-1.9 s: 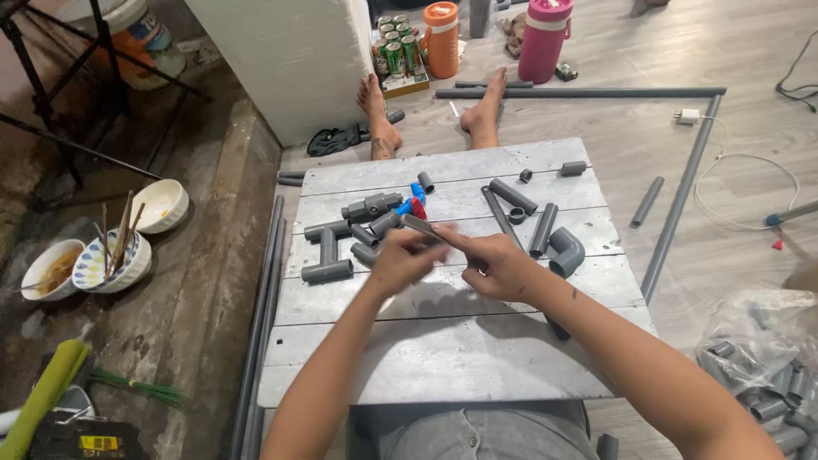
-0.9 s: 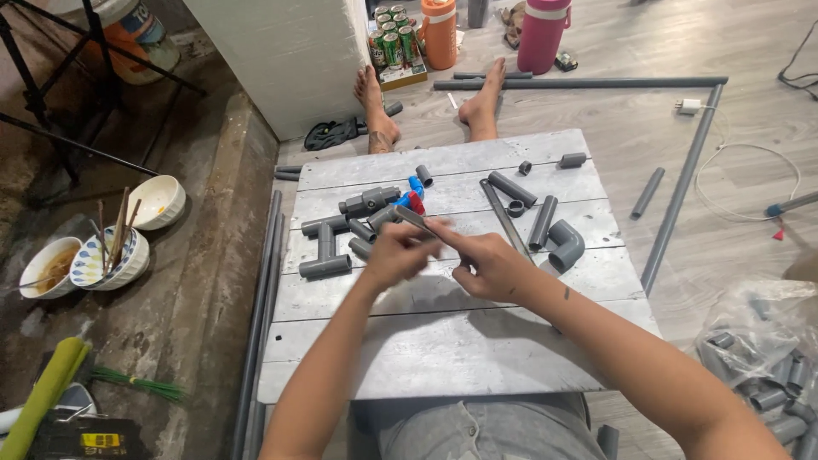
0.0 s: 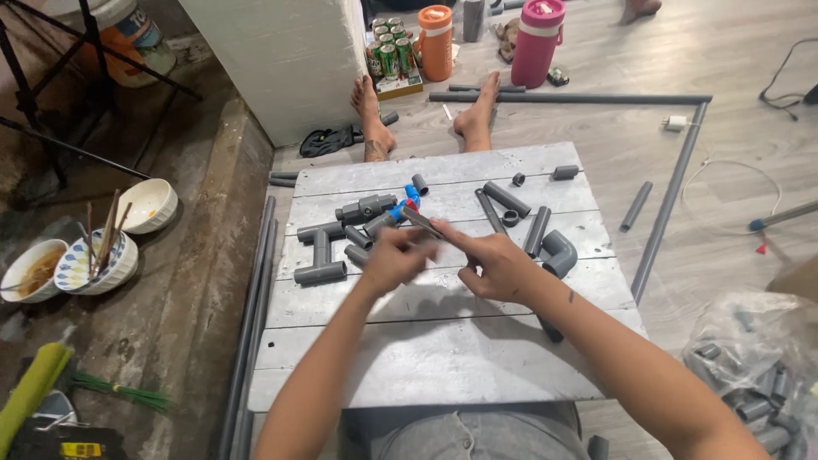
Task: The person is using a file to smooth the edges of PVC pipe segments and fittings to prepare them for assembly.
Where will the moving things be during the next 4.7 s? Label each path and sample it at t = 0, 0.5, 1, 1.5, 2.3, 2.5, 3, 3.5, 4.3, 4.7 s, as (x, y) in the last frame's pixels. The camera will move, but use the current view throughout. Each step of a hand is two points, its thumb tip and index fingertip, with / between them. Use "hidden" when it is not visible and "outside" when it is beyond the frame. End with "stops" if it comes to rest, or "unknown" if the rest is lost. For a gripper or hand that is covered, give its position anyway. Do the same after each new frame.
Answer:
flat metal file: (433, 229) (435, 226) (456, 219) (437, 226) (440, 242) (440, 224) (455, 195) (448, 202) (459, 246) (454, 245)
gray PVC pipe with angled cut end: (413, 240) (431, 243) (415, 238) (420, 244) (417, 246) (400, 228) (428, 235) (416, 229) stops
left hand: (437, 246)/(434, 250) (449, 253)/(450, 246) (436, 242)/(438, 228) (446, 250)/(448, 243) (444, 248)/(452, 222) (423, 229)/(428, 205) (445, 243)/(445, 219) (430, 223)/(418, 204) (414, 209)/(406, 198) (417, 209)/(412, 195)
right hand: (468, 264)/(431, 215) (469, 257)/(433, 211) (477, 243)/(450, 199) (466, 245)/(435, 216) (470, 253)/(433, 223) (467, 243)/(438, 210) (475, 220)/(459, 189) (471, 223)/(452, 196) (436, 262)/(436, 228) (438, 265)/(433, 232)

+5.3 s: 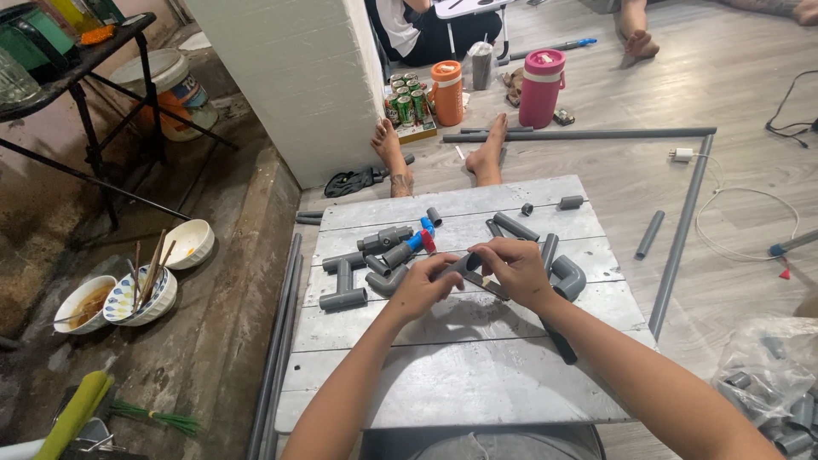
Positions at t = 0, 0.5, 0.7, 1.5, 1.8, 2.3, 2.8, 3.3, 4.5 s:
flat metal file: (481, 282) (460, 273) (460, 273) (467, 230) (446, 244) (444, 245) (443, 245) (445, 252) (438, 260)
gray PVC pipe with angled cut end: (451, 270) (444, 260) (442, 260) (441, 264) (420, 268) (441, 279) (429, 281) (416, 279) (424, 262)
left hand: (462, 273)/(465, 266) (451, 265)/(451, 232) (451, 266)/(449, 228) (449, 262)/(451, 239) (434, 249)/(439, 232) (460, 268)/(456, 281) (444, 269)/(442, 277) (428, 253)/(438, 247) (432, 265)/(436, 230)
right hand: (477, 248)/(468, 253) (471, 294)/(465, 277) (470, 289)/(463, 275) (483, 253)/(466, 221) (470, 264)/(447, 240) (469, 265)/(445, 240) (475, 269)/(444, 239) (480, 275)/(445, 243) (476, 283)/(438, 254)

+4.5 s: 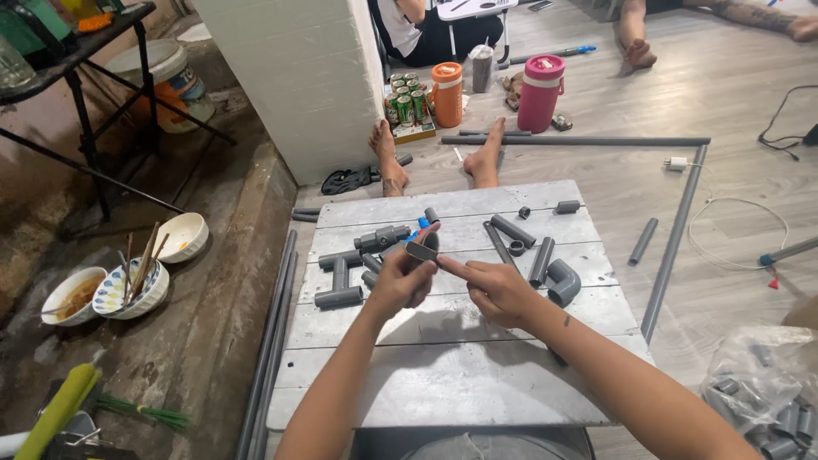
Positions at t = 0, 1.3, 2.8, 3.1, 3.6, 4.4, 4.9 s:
gray PVC pipe with angled cut end: (423, 261) (442, 278) (423, 267) (417, 263) (434, 278) (441, 283) (423, 272)
left hand: (432, 264)/(436, 229) (468, 287)/(459, 296) (434, 276)/(442, 265) (431, 264)/(439, 257) (455, 292)/(445, 294) (454, 301)/(449, 301) (437, 280)/(445, 266)

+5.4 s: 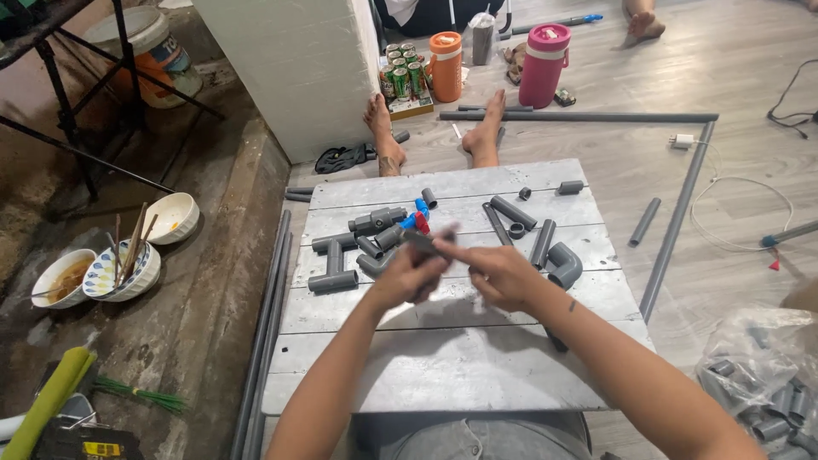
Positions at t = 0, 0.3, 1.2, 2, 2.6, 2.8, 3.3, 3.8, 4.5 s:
flat metal file: (435, 247) (441, 242) (429, 259) (441, 227) (449, 226) (441, 222) (436, 235) (444, 220) (455, 274)
gray PVC pipe with angled cut end: (423, 258) (421, 252) (447, 258) (428, 233) (445, 241) (431, 232) (428, 227) (439, 236) (433, 253)
left hand: (446, 259)/(455, 258) (436, 250)/(446, 241) (461, 277)/(467, 265) (434, 234)/(425, 202) (454, 248)/(450, 217) (439, 238)/(436, 210) (424, 229)/(439, 214) (439, 241)/(440, 216) (434, 236)/(420, 210)
right hand: (473, 270)/(436, 239) (480, 268)/(441, 232) (469, 278)/(432, 250) (463, 264)/(445, 222) (462, 256)/(448, 218) (457, 261)/(443, 222) (462, 268)/(439, 228) (466, 260)/(450, 220) (468, 269)/(452, 243)

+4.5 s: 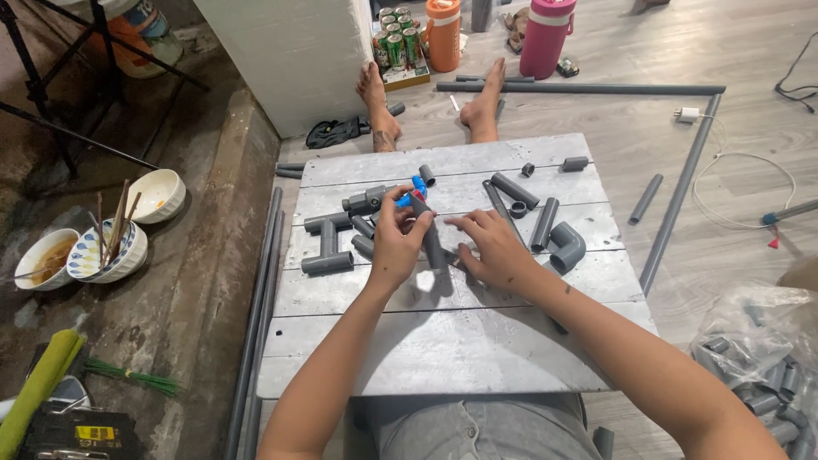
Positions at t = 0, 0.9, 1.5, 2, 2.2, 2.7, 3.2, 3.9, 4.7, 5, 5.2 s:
flat metal file: (449, 253) (448, 268) (483, 247) (482, 254) (481, 251) (482, 249) (480, 244) (476, 242) (478, 247) stops
gray PVC pipe with angled cut end: (427, 231) (488, 255) (490, 276) (498, 280) (494, 276) (496, 275) (493, 267) (489, 265) (487, 259) (488, 261) (495, 275)
left hand: (428, 214)/(413, 187) (501, 346)/(490, 301) (522, 359)/(510, 317) (541, 378)/(521, 322) (538, 377)/(523, 326) (540, 375)/(521, 321) (541, 373)/(521, 328) (537, 373)/(520, 319) (535, 371)/(519, 317) (535, 374)/(518, 317) (532, 374)/(520, 324)
right hand: (462, 249)/(447, 221) (487, 265)/(477, 236) (494, 288)/(493, 261) (507, 296)/(503, 267) (501, 293)/(499, 266) (509, 295)/(510, 270) (500, 284)/(500, 257) (496, 279)/(495, 253) (492, 272)/(491, 246) (494, 275)/(492, 253) (502, 293)/(500, 265)

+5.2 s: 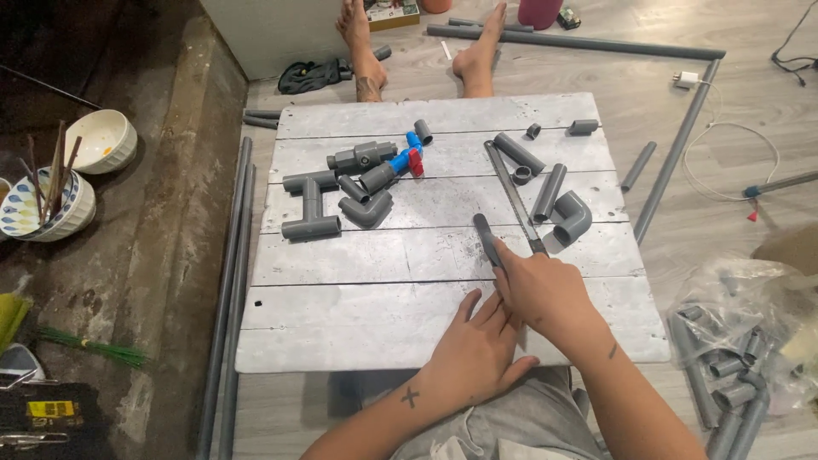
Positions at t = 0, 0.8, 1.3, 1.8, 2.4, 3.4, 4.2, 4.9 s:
flat metal file: (483, 229) (486, 232) (485, 227) (484, 223) (480, 219) hidden (482, 223) (497, 246)
gray PVC pipe with angled cut end: (495, 254) (493, 260) (490, 236) (493, 247) (492, 239) (485, 238) (492, 249) (532, 241)
right hand: (502, 274)/(500, 244) (499, 274)/(503, 251) (497, 252)/(496, 230) (500, 268)/(503, 240) (501, 256)/(503, 235) (492, 252)/(490, 227) (499, 263)/(501, 246) (557, 237)/(519, 232)

